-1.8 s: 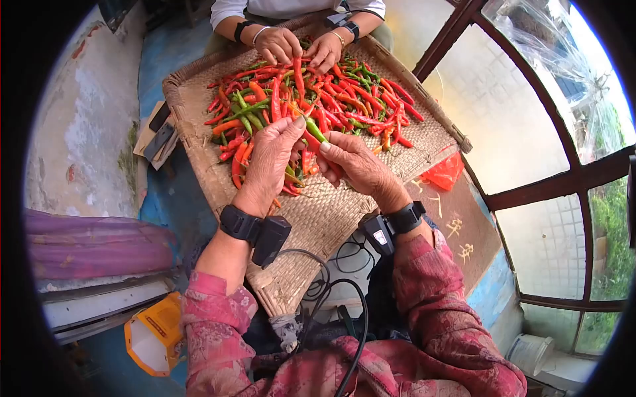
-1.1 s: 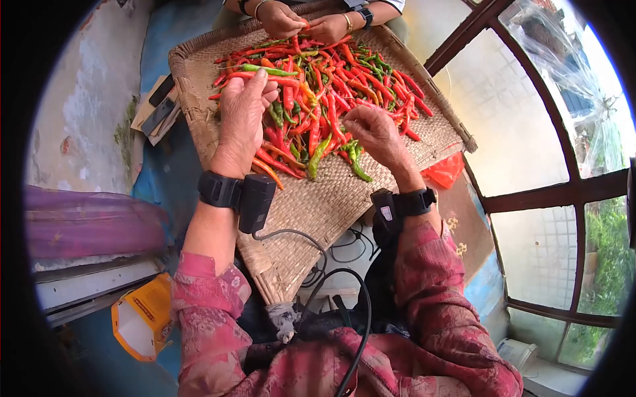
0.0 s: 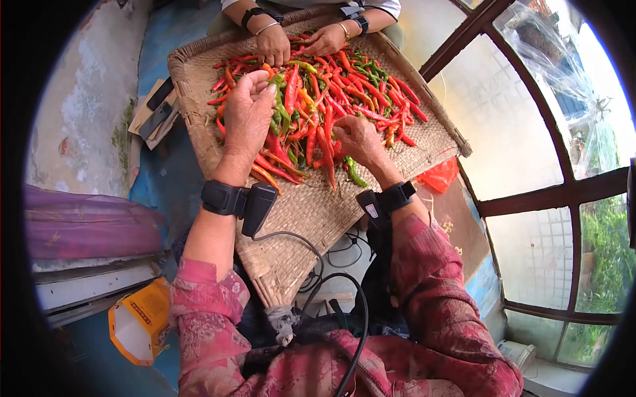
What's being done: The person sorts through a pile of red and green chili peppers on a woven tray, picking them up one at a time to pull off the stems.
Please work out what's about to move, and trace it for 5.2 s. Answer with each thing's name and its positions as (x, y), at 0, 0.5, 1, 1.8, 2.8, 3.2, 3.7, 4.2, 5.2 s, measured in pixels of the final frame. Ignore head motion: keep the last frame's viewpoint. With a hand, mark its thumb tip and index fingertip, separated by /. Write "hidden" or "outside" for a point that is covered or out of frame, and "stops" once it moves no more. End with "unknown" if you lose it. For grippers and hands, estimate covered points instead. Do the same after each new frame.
wrinkled green chili pepper: (279, 101) (261, 94) (261, 94) (261, 94) (261, 94) (261, 94) hidden hidden hidden
plump red chili pepper: hidden (338, 117) (306, 108) (271, 74) hidden hidden hidden hidden hidden
long orange-red chili pepper: (326, 154) (326, 154) (326, 154) (326, 138) (283, 104) (283, 104) hidden hidden hidden
thick red chili pepper: hidden hidden hidden hidden (324, 136) (344, 117) (271, 73) (278, 87) (278, 87)
tapered orange-red chili pepper: hidden hidden hidden hidden hidden hidden hidden (313, 118) (264, 87)
left hand: (275, 84)/(268, 76) (305, 108)/(304, 105) (302, 96)/(309, 106) (317, 119)/(313, 111) (304, 109)/(304, 104) (342, 125)/(336, 134) (288, 83)/(283, 82) (318, 103)/(327, 110) (325, 120)/(325, 120)
right hand: (333, 130)/(338, 127) (331, 136)/(334, 138) (322, 145)/(327, 158) (332, 125)/(326, 136) (327, 130)/(327, 150) (339, 136)/(336, 144) (321, 180)/(328, 178) (331, 159)/(336, 162) (331, 134)/(332, 144)

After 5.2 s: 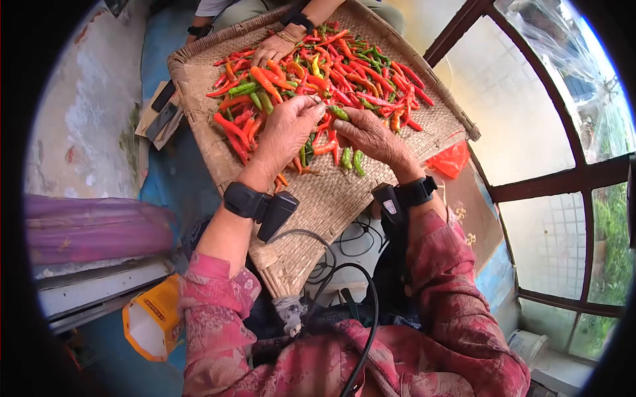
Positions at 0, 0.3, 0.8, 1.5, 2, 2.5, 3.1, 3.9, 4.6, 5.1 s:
small green chili pepper: (339, 113) (322, 117) (247, 85) hidden hidden hidden hidden hidden hidden hidden
orange chili pepper: hidden hidden hidden (323, 92) (261, 84) (268, 80) stops
bunch of short green chili peppers: (353, 161) (353, 161) (353, 161) (353, 161) (353, 161) (352, 137) (350, 109) (297, 92) (307, 100) (253, 90)
left hand: (325, 110)/(326, 110) (319, 101)/(319, 106) (271, 85)/(259, 80) (278, 82)/(267, 75) (269, 79)/(261, 77) (304, 102)/(298, 87) (336, 120)/(337, 125) (306, 97)/(312, 105) (300, 89)/(313, 103) (253, 79)/(259, 76)
right hand: (332, 124)/(334, 134) (318, 132)/(328, 150) (330, 151)/(330, 145) (343, 96)/(333, 112) (352, 135)/(367, 132) (340, 155)/(354, 140) (352, 120)/(353, 101) (317, 106)/(294, 109) (303, 116)/(294, 131) (315, 121)/(318, 129)

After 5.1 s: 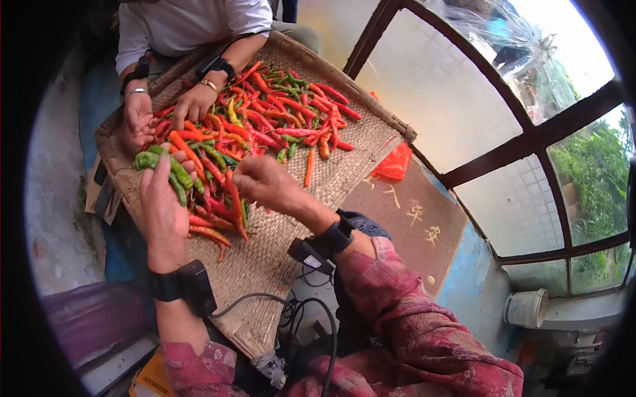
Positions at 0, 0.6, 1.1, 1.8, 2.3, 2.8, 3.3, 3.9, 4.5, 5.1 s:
bunch of short green chili peppers: (165, 167) (170, 161) (148, 172) (148, 172) (148, 172) (148, 172) (148, 172) hidden hidden hidden
large red chili pepper: hidden (264, 186) (251, 149) (189, 155) (173, 144) (173, 144) (173, 144) hidden hidden hidden
long pointed red chili pepper: (235, 201) (235, 201) (235, 201) (235, 201) (235, 201) (235, 201) (252, 208) (202, 183) (165, 153) (165, 153)
light green chili pepper: hidden hidden hidden hidden hidden (256, 189) (266, 178) (241, 171) (237, 163) (236, 164)
left hand: (163, 153)/(170, 145) (179, 159)/(168, 146) (185, 153)/(181, 145) (184, 150)/(192, 152) (198, 160)/(197, 149) (218, 164)/(217, 158) (218, 167)/(219, 165) (192, 147)/(201, 161) (205, 150)/(216, 156) (227, 166)/(234, 174)
right hand: (235, 178)/(241, 185) (260, 187)/(270, 183) (273, 164)/(276, 166) (256, 198)/(256, 189) (256, 199)/(259, 191) (239, 208)/(258, 181) (253, 199)/(256, 178) (230, 188)/(231, 200) (232, 180)/(224, 191) (226, 187)/(230, 197)

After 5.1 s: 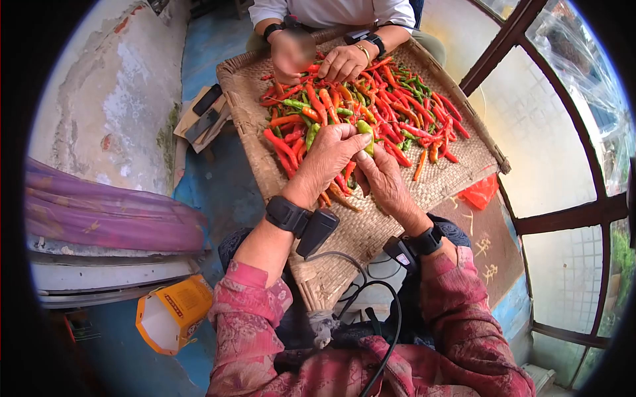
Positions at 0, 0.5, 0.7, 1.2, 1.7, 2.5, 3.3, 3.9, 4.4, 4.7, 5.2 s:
light green chili pepper: (366, 136) (350, 127) (327, 115) (291, 94) (296, 114) (296, 114) (296, 114) hidden hidden hidden hidden
yellow-green chili pepper: hidden (380, 196) (372, 183) (370, 184) (373, 150) (312, 105) (337, 108) (337, 108) hidden hidden hidden
short orange-red chili pepper: hidden hidden hidden hidden hidden (381, 147) (368, 135) (293, 92) hidden hidden hidden
glossy red chili pepper: hidden hidden hidden hidden hidden hidden hidden (317, 118) (303, 106) (313, 108) hidden
curved red chili pepper: hidden hidden hidden hidden hidden hidden hidden hidden hidden (364, 133) (364, 119)
left hand: (370, 132)/(371, 142) (356, 131)/(342, 107) (353, 170)/(364, 153) (318, 118)/(328, 104) (365, 131)/(362, 134) (297, 91)/(298, 95) (374, 144)/(371, 144) (301, 95)/(304, 104) (290, 91)/(291, 97) (299, 93)/(281, 81) (346, 117)/(334, 103)
right hand: (360, 150)/(356, 161) (375, 168)/(384, 167) (375, 202)/(383, 187) (381, 193)/(386, 190) (380, 148)/(369, 155) (365, 158)/(387, 147) (366, 151)/(362, 155) (365, 162)/(360, 146) (367, 151)/(368, 146) (363, 147)/(371, 147) (390, 119)/(377, 134)

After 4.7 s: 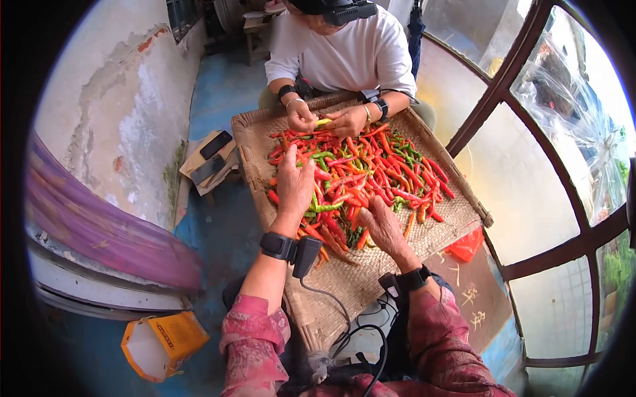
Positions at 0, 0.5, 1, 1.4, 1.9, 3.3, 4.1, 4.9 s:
curved red chili pepper: (362, 198) (363, 188) (340, 184) hidden hidden hidden hidden hidden
yellow-orange chili pepper: hidden hidden (353, 201) (358, 192) (338, 194) hidden hidden hidden
slim red chili pepper: hidden hidden hidden hidden hidden (364, 199) (344, 163) hidden
broad red chili pepper: hidden hidden hidden hidden hidden hidden (378, 221) (349, 197)
left hand: (309, 160)/(293, 146) (348, 185)/(338, 171) (332, 172)/(335, 181) (352, 183)/(346, 176) (336, 173)/(344, 181) (373, 206)/(368, 212) (337, 166)/(336, 161) (338, 173)/(344, 178)
right hand: (360, 211)/(367, 211) (385, 188)/(373, 200) (356, 208)/(347, 217) (358, 204)/(350, 197) (348, 223)/(353, 223) (362, 220)/(365, 220) (379, 227)/(385, 221) (393, 201)/(382, 209)

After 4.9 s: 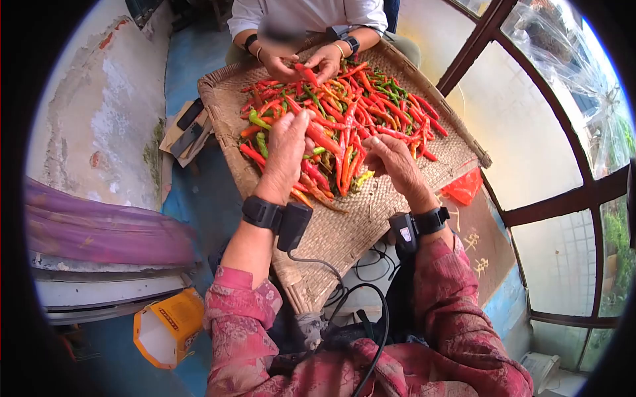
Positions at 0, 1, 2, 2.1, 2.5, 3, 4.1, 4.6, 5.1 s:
broad red chili pepper: (323, 138) (288, 125) (288, 125) (288, 125) hidden hidden hidden hidden hidden
bright red chili pepper: hidden hidden hidden hidden (341, 148) (333, 138) hidden hidden hidden
narrow red chili pepper: hidden hidden hidden hidden hidden hidden (343, 148) (272, 105) hidden
red chili pepper with orange end: hidden hidden hidden hidden hidden hidden hidden (348, 148) (345, 168)
left hand: (306, 112)/(315, 117) (348, 150)/(346, 147) (357, 161)/(353, 170) (345, 151)/(339, 157) (292, 116)/(284, 98) (335, 129)/(340, 135) (346, 143)/(351, 148) (277, 103)/(279, 101) (334, 138)/(335, 139)
right hand: (374, 138)/(365, 148) (372, 155)/(368, 151) (370, 131)/(368, 137) (384, 122)/(382, 126) (343, 157)/(349, 151) (352, 144)/(345, 164) (347, 157)/(344, 174) (350, 161)/(361, 157) (354, 171)/(367, 192)

